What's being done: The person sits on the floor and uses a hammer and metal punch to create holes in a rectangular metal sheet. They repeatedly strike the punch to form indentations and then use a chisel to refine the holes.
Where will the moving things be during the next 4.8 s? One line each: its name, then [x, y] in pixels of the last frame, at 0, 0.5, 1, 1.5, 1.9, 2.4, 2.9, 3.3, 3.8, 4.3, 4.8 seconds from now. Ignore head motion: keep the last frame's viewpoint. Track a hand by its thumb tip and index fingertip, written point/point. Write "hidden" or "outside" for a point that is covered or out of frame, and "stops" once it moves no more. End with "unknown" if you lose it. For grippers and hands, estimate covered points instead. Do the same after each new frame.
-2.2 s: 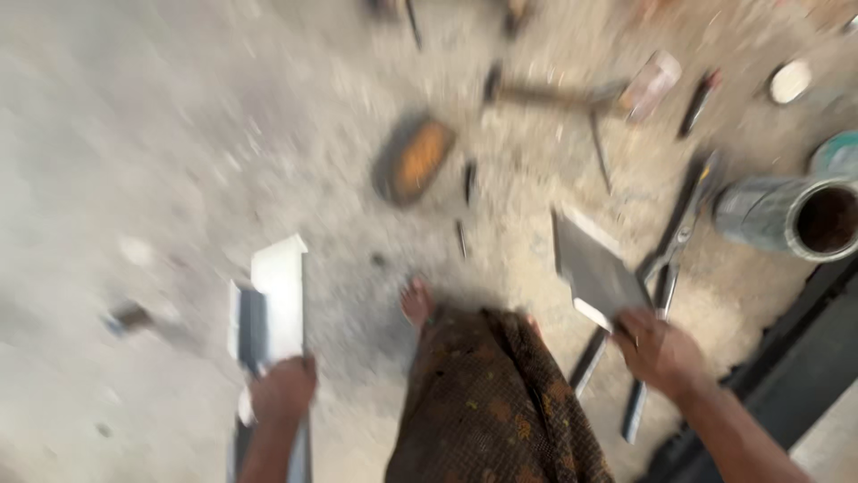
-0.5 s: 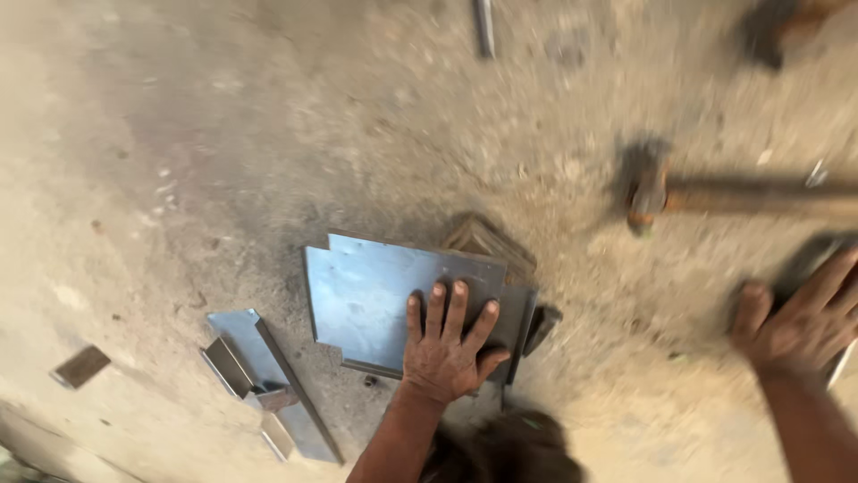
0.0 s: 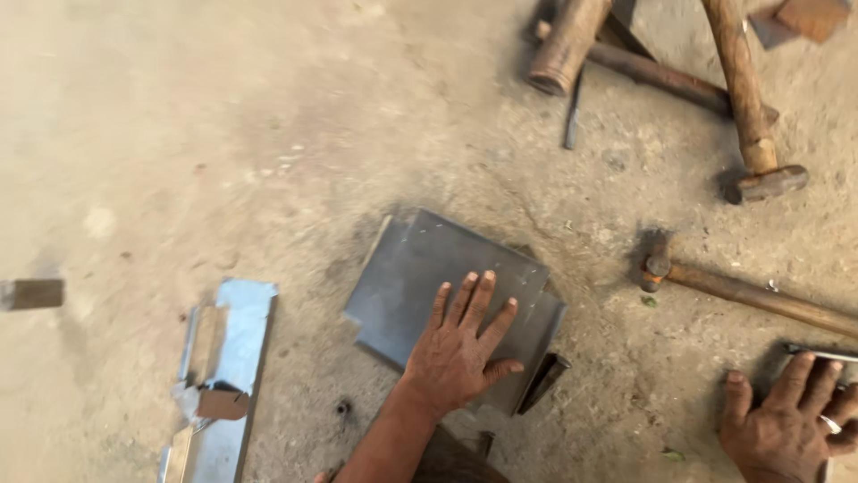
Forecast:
square metal sheet with notched corners: [453, 298] [454, 330] [454, 330] [454, 330] [454, 330] [344, 341] [166, 385] [235, 391] [330, 359] [409, 343] [400, 345]
wooden mallet: [603, 54] [603, 54] [603, 54] [603, 54] [603, 54] [603, 54] [603, 54] [603, 54] [603, 54] [614, 47] [596, 93]
rusty iron anvil block: [490, 303] [490, 303] [490, 303] [490, 303] [490, 303] [490, 303] [467, 331] [454, 347] [474, 322] [400, 255] [400, 255]
left hand: [517, 363]/[506, 295] outside outside outside [381, 421]/[326, 373] [247, 324]/[268, 309] [84, 474]/[110, 471] [135, 452]/[153, 443] [237, 401]/[250, 398] [325, 383]/[333, 385] [328, 385]/[337, 381]
right hand: [733, 375]/[810, 357] [705, 373]/[770, 340] outside outside outside/[808, 427] [659, 356]/[672, 285] [499, 379]/[439, 323] [435, 404]/[443, 326] [450, 297]/[463, 254] [667, 126]/[703, 95] [631, 140]/[650, 139]

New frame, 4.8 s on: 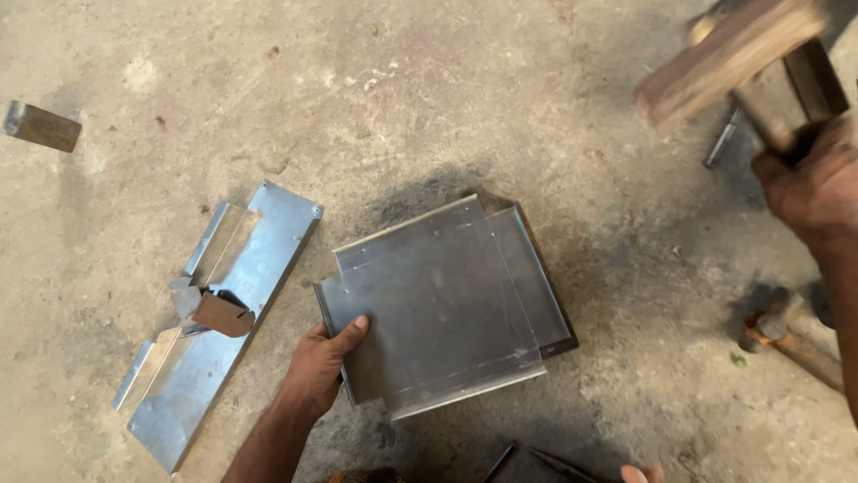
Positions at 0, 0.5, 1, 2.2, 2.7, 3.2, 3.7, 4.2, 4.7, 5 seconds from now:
square metal sheet with notched corners: [442, 306] [442, 298] [445, 296] [436, 300] [441, 283] [436, 301] [439, 289] [443, 299] stops
wooden mallet: [753, 105] [762, 199] [594, 302] [693, 363] [667, 416] [650, 423] [660, 352] [599, 301] [569, 261] [550, 239]
left hand: [360, 321]/[364, 320] [362, 313]/[360, 310] [364, 309]/[363, 302] [360, 317]/[355, 308] [360, 304]/[356, 293] [360, 310]/[354, 299] [364, 312]/[362, 305] [364, 315]/[361, 306] [366, 317]/[366, 309] [364, 321]/[363, 314]
right hand: [768, 170]/[790, 175] [731, 307]/[745, 269] [594, 359]/[634, 306] [676, 424]/[677, 399] [648, 471]/[703, 412] [619, 475]/[685, 421] [607, 440]/[684, 387] [583, 374]/[644, 318] [553, 355]/[606, 303] [548, 349]/[605, 292]

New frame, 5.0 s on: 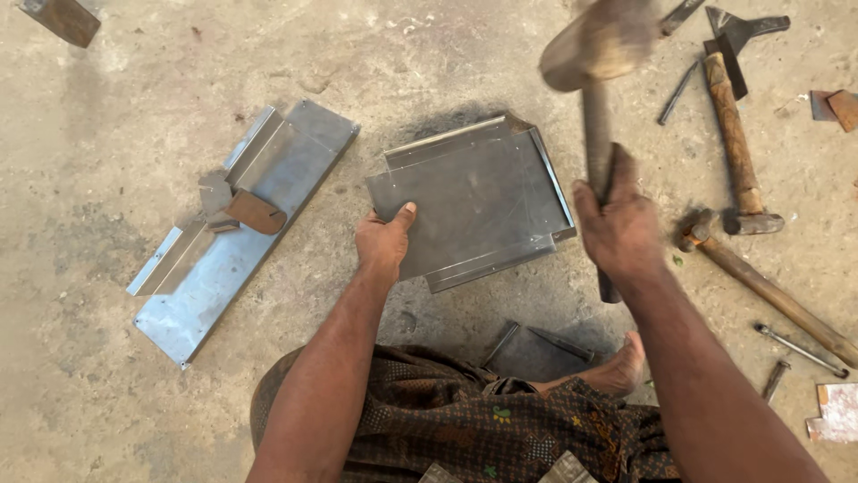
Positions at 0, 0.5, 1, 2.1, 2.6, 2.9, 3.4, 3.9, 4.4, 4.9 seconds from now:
square metal sheet with notched corners: [469, 204] [468, 207] [465, 196] [461, 202] [466, 191] [465, 199] [466, 203] [463, 204] [470, 205] [523, 235]
wooden mallet: [595, 105] [599, 175] [631, 195] [603, 231] [625, 182] [616, 168] [601, 154] [565, 154] [624, 151] [700, 208]
left hand: [410, 207]/[404, 208] [409, 203]/[400, 202] [406, 204]/[399, 205] [408, 198]/[401, 195] [409, 200]/[404, 200] [410, 203]/[403, 203] [410, 202]/[403, 201] [411, 205]/[404, 204] [402, 209]/[398, 218] [489, 252]/[433, 227]
right hand: [585, 190]/[621, 156] [592, 240]/[625, 224] [609, 274]/[642, 266] [600, 297]/[626, 298] [601, 269]/[636, 261] [595, 250]/[626, 248] [586, 219]/[621, 213] [572, 203]/[606, 198] [605, 219]/[626, 228] [655, 269]/[656, 277]

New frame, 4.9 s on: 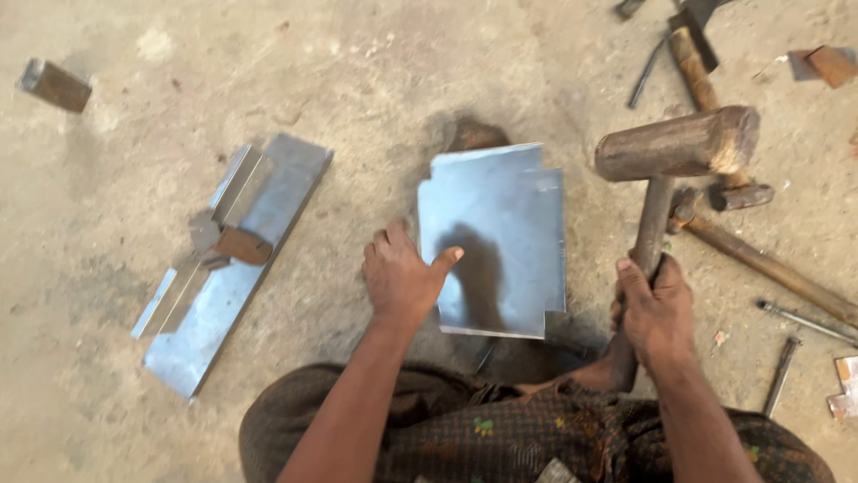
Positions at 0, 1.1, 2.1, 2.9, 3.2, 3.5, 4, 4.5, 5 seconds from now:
square metal sheet with notched corners: [491, 241] [474, 229] [468, 219] [460, 219] [447, 215] [453, 201] [448, 208] [454, 200] [455, 218]
wooden mallet: [660, 195] [619, 143] [587, 185] [604, 219] [596, 235] [609, 240] [611, 233] [657, 158] [567, 187]
left hand: [458, 262]/[402, 243] [433, 223]/[420, 223] [426, 219]/[413, 217] [422, 207]/[407, 204] [413, 202]/[401, 198] [413, 201]/[401, 198] [410, 199]/[399, 197] [413, 201]/[404, 198] [418, 209]/[408, 209]
right hand: [622, 262]/[627, 269] [618, 208]/[647, 170] [608, 217]/[617, 204] [619, 254]/[640, 228] [614, 271]/[637, 237] [615, 284]/[627, 265] [595, 292]/[633, 251] [595, 248]/[618, 229] [573, 246]/[610, 193]

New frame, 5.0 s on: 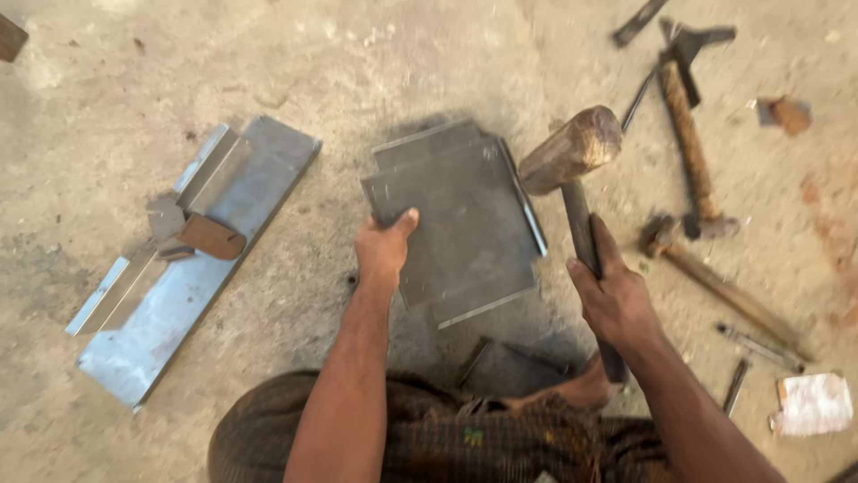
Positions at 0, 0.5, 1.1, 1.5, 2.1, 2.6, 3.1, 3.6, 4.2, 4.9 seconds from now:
wooden mallet: [576, 201] [615, 154] [558, 141] [575, 164] [579, 211] [586, 242] [596, 265] [609, 232] [604, 206] [593, 181]
left hand: [416, 209]/[404, 207] [419, 227]/[408, 224] [423, 224]/[410, 221] [417, 223]/[403, 218] [407, 208]/[394, 204] [409, 198]/[400, 196] [407, 199]/[396, 195] [413, 201]/[405, 201] [413, 209]/[406, 209] [419, 211]/[408, 206]
right hand: [579, 261]/[617, 211] [579, 237]/[626, 193] [553, 214]/[588, 162] [558, 246]/[597, 197] [572, 277]/[610, 230] [584, 310]/[626, 263] [586, 334]/[628, 285] [585, 305]/[628, 260] [582, 289]/[632, 241] [573, 267]/[614, 226]

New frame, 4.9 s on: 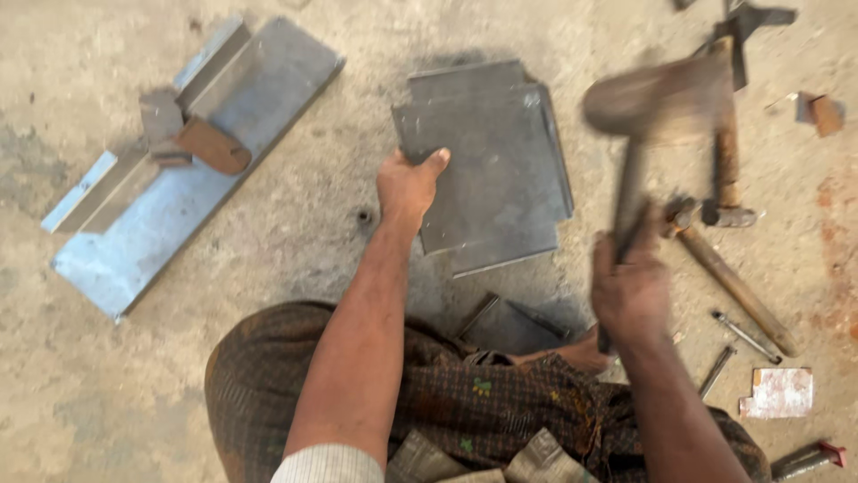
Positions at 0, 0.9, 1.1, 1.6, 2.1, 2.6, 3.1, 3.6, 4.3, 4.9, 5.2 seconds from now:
square metal sheet with notched corners: [483, 166] [486, 171] [482, 178] [483, 172] [502, 163] [529, 175] [472, 158] [473, 161] [460, 165] [465, 159] [469, 157]
wooden mallet: [637, 148] [639, 109] [594, 132] [616, 84] [697, 182] [748, 190] [724, 189] [672, 200] [630, 231] [743, 161] [689, 162]
left hand: [445, 155]/[431, 149] [446, 162]/[434, 160] [446, 159]/[434, 156] [443, 162]/[431, 160] [462, 192]/[451, 203] [472, 143]/[415, 87] [412, 150]/[393, 156] [423, 160]/[405, 156] [418, 160]/[398, 157] stops
right hand: [599, 235]/[647, 199] [596, 196]/[649, 158] [584, 202]/[633, 161] [582, 171]/[627, 131] [663, 262]/[687, 246] [693, 253]/[705, 234] [682, 248]/[687, 231] [656, 254]/[651, 240] [632, 273]/[648, 258] [683, 225]/[678, 220] [658, 226]/[676, 209]

